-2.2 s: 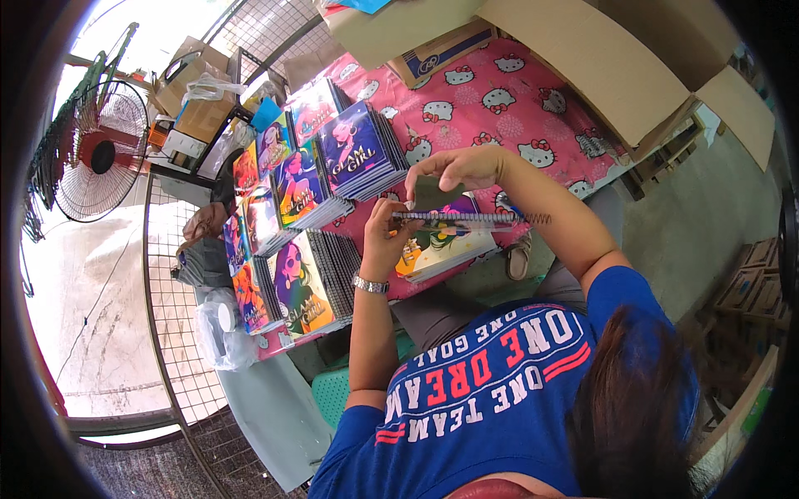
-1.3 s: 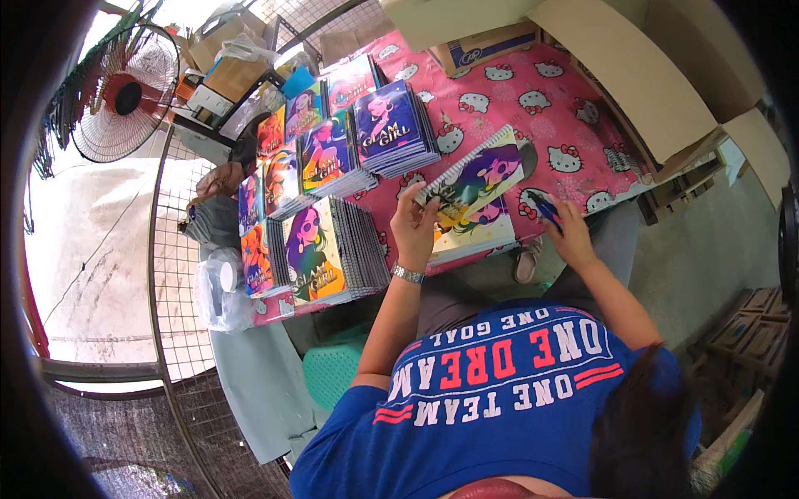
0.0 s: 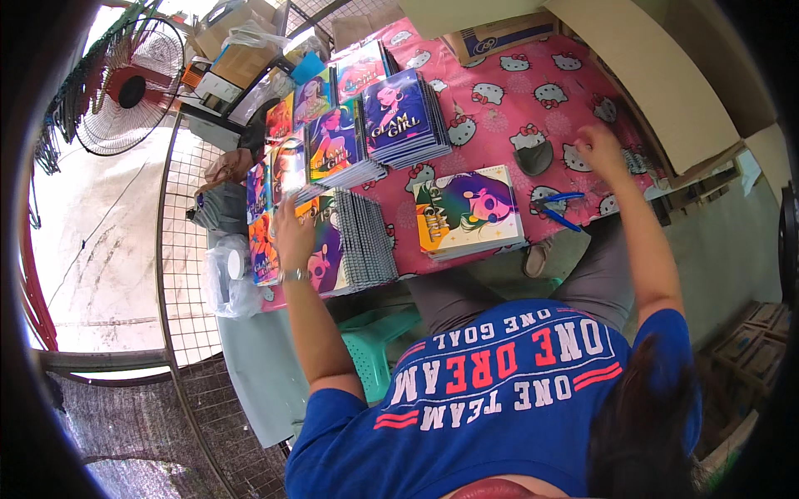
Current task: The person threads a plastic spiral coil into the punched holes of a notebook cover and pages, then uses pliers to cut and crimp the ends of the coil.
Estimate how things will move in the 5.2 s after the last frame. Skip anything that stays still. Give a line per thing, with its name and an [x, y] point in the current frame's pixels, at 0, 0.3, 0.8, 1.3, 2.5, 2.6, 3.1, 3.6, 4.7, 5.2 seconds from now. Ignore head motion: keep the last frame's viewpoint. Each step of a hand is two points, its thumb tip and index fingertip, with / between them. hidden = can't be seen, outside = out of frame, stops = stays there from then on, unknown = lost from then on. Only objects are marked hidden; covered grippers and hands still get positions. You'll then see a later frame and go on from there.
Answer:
Glam Girl notebook with cream cover: [467, 210] [467, 210] [477, 207] [476, 193] [484, 193] [481, 192] [475, 198] [485, 204] [497, 202] [491, 202]
dark green rubber grip pad: [534, 157] [534, 157] [534, 157] [534, 157] [534, 157] [534, 157] [534, 157] [529, 157] [526, 201] [514, 197]
black spiral coil: hidden hidden hidden hidden [534, 203] [533, 203] [533, 213] [532, 218] [538, 233] [542, 230]
left hand: [313, 215]/[300, 194] [314, 241]/[298, 226] [473, 177]/[475, 164] [474, 193]/[473, 180] [487, 196]/[483, 184] [487, 196]/[482, 184] [496, 203]/[494, 187] [488, 209]/[487, 197] [492, 218]/[485, 197] [492, 217]/[481, 197]
right hand: [580, 147]/[583, 131] [613, 122]/[619, 117] [578, 110]/[577, 101] [508, 210]/[514, 175] [520, 196]/[504, 183] [522, 196]/[505, 186] [518, 203]/[510, 178] [520, 169]/[526, 152] [533, 216]/[504, 196] [520, 211]/[497, 190]

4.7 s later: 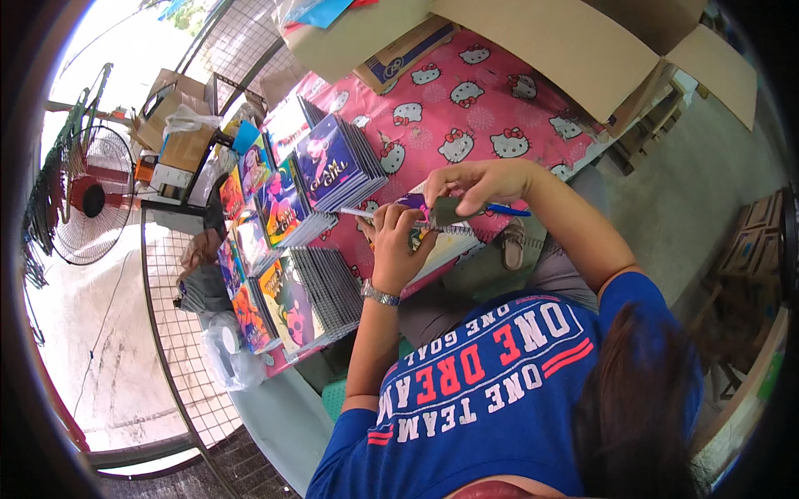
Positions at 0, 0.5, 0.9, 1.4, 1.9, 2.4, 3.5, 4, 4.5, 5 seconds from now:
Glam Girl notebook with cream cover: [409, 225] [411, 224] [409, 225] [412, 222] [421, 220] [411, 258] [439, 222] [440, 222] [435, 194] [414, 191]
dark green rubber grip pad: [448, 211] [440, 209] [429, 203] [412, 203] [410, 197] hidden [444, 155] [408, 195] [460, 142] [462, 144]
blue-handled pliers: [503, 208] [503, 208] [503, 208] [503, 208] [503, 208] [503, 208] [503, 208] [503, 208] [503, 208] [453, 228]
black spiral coil: [481, 233] [485, 228] [467, 221] [448, 220] [443, 217] [428, 242] [463, 219] [461, 221] [425, 183] [401, 184]
left hand: [436, 233]/[423, 216] [436, 232]/[419, 217] [419, 225]/[397, 213] [411, 226]/[391, 214] [389, 222]/[379, 208] [377, 265]/[367, 257] [412, 227]/[399, 214] [412, 223]/[399, 208] [390, 212]/[383, 205] [376, 223]/[365, 213]
right hand: [464, 220]/[433, 211] [454, 219]/[428, 207] [433, 212]/[411, 204] [423, 210]/[400, 205] [404, 207]/[396, 210] [385, 193]/[387, 186] [452, 171]/[444, 160] [412, 208]/[415, 206] [459, 159]/[460, 126] [470, 245]/[459, 208]

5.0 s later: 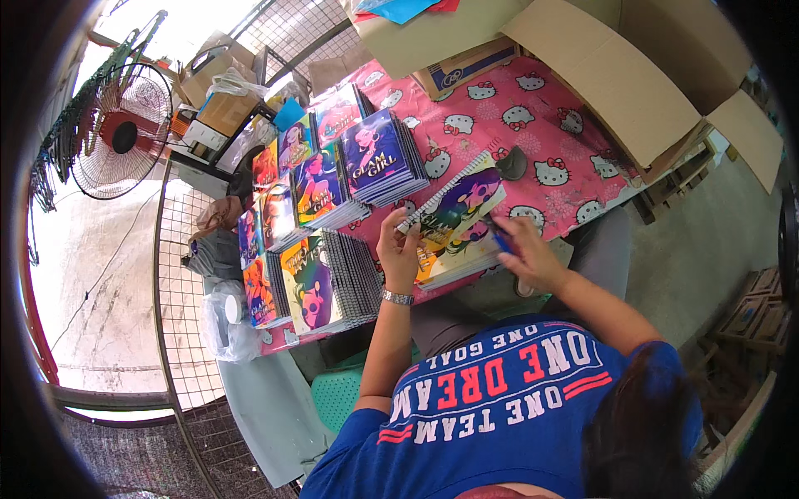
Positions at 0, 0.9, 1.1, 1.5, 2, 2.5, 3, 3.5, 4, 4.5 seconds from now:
Glam Girl notebook with cream cover: [457, 200] [421, 221] [309, 261] [306, 285] [311, 280] stops
Glam Girl notebook with cream cover: [453, 246] [453, 246] [453, 246] [453, 246] [455, 235] [427, 227] [425, 225] [423, 226] [425, 228] [414, 233]
dark green rubber grip pad: [512, 163] [512, 163] [512, 163] [512, 163] [512, 163] [512, 163] [512, 163] [512, 163] [512, 163] [482, 176]
blue-handled pliers: [502, 237] [454, 246] [514, 220] [552, 211] stops
black spiral coil: [446, 190] [413, 204] [270, 264] [282, 290] hidden hidden hidden hidden hidden hidden
black spiral coil: hidden hidden hidden hidden hidden [512, 198] [504, 223] [501, 224] [495, 233] [469, 229]
left hand: [414, 222]/[405, 210] [375, 245]/[367, 236] [283, 301]/[278, 295] [290, 321]/[284, 319] [432, 210]/[430, 197] [428, 225]/[429, 210] [453, 227]/[446, 217] [453, 227]/[446, 219] [461, 232]/[457, 217] [442, 238]/[428, 228]
right hand: [501, 260]/[498, 224] [462, 262]/[451, 230] [521, 234]/[522, 208] [572, 136]/[578, 128] [552, 113]/[550, 103] [510, 203]/[502, 184] [485, 218]/[474, 206] [485, 222]/[476, 214] [473, 231]/[464, 209] [476, 195]/[465, 178]

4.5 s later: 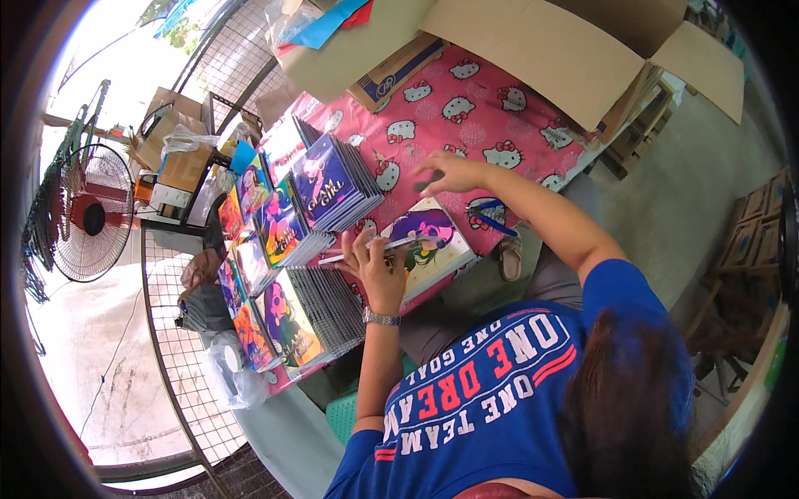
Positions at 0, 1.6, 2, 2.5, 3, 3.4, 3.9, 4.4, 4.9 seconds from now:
Glam Girl notebook with cream cover: [375, 252] [407, 253] [406, 246] [420, 252] [422, 250] [426, 239] [410, 242] [428, 250] [432, 251]
dark green rubber grip pad: [432, 178] [424, 233] [415, 229] [413, 226] [398, 220] [444, 150] [456, 166] [454, 169] [393, 240]
black spiral coil: [431, 233] [455, 251] [453, 242] [442, 252] [442, 244] [440, 227] [416, 234] [442, 239] [444, 247]
right hand: [431, 198]/[417, 183] [410, 236]/[404, 241] [397, 237]/[400, 238] [396, 232]/[398, 237] [381, 206]/[381, 215] [431, 193]/[437, 187] [401, 246]/[400, 235] [457, 185]/[453, 162] [406, 243]/[394, 233]

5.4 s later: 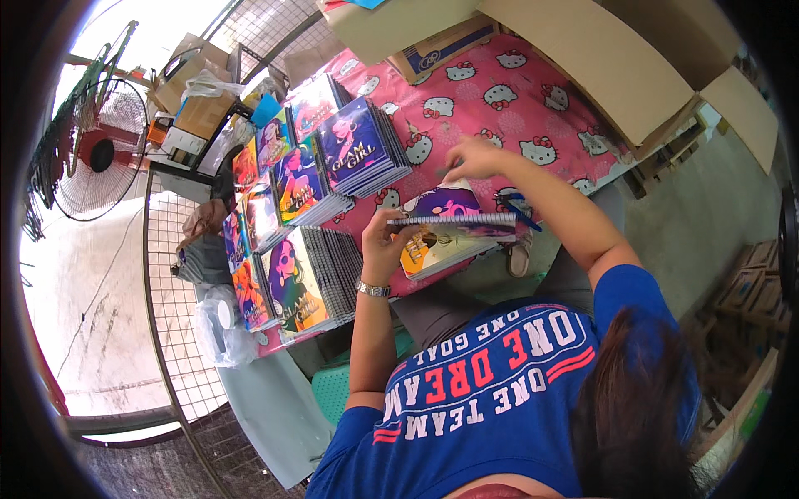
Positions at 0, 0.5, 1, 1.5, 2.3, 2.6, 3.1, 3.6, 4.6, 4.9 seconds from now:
Glam Girl notebook with cream cover: [454, 226] [434, 197] [436, 193] [372, 223] [308, 269] [293, 281] stops
Glam Girl notebook with cream cover: [443, 245] [443, 245] [443, 245] [443, 245] [443, 245] [443, 245] [450, 219] [428, 222] stops
dark green rubber grip pad: [457, 163] [508, 145] stops
blue-handled pliers: [519, 210] [511, 204] [406, 252] [447, 240] [529, 203] stops
black spiral coil: [452, 220] [421, 185] [422, 183] [371, 217] hidden hidden hidden hidden hidden hidden
left hand: [415, 227]/[405, 215] [391, 221]/[390, 219] [392, 229]/[386, 219] [328, 237]/[323, 226] unknown
right hand: [448, 184]/[452, 168] [516, 218]/[516, 186] [427, 265]/[413, 226] [456, 260]/[440, 217] [579, 105]/[584, 94] [567, 115]/[569, 108] [542, 123]/[535, 111] [465, 227]/[457, 197] [465, 214]/[457, 199] [456, 201]/[447, 191]

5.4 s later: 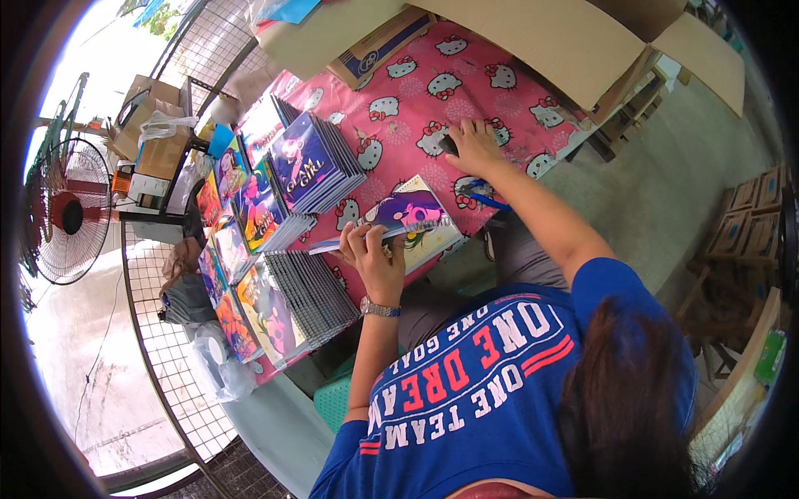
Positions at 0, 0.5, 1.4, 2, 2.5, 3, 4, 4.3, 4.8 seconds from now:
Glam Girl notebook with cream cover: [372, 240] [379, 231] [382, 233] [382, 233] [389, 234] [412, 233] [373, 206] [376, 204] [288, 260]
dark green rubber grip pad: [451, 145] [406, 218] [384, 213] [366, 217] [352, 212] [362, 205] [415, 157] stops
blue-handled pliers: [481, 195] [481, 195] [481, 195] hidden hidden hidden [423, 235] [350, 264] [415, 213]
black spiral coil: [443, 222] [442, 228] [424, 228] [426, 223] [409, 228] [428, 223] [361, 202] [364, 204] [245, 265]
left hand: [399, 236]/[382, 227] [412, 239]/[392, 226] [388, 240]/[367, 225] [384, 240]/[362, 227] [367, 238]/[348, 227] [375, 241]/[363, 229] [342, 248]/[332, 239] [345, 255]/[340, 245] [260, 316]/[253, 311]
right hand: [446, 160]/[451, 133] [419, 226]/[409, 213] [394, 225]/[387, 218] [385, 227]/[378, 220] [363, 215]/[363, 219] [371, 214]/[362, 221] [437, 246]/[419, 219] [375, 272]/[353, 250] [422, 224]/[413, 202]

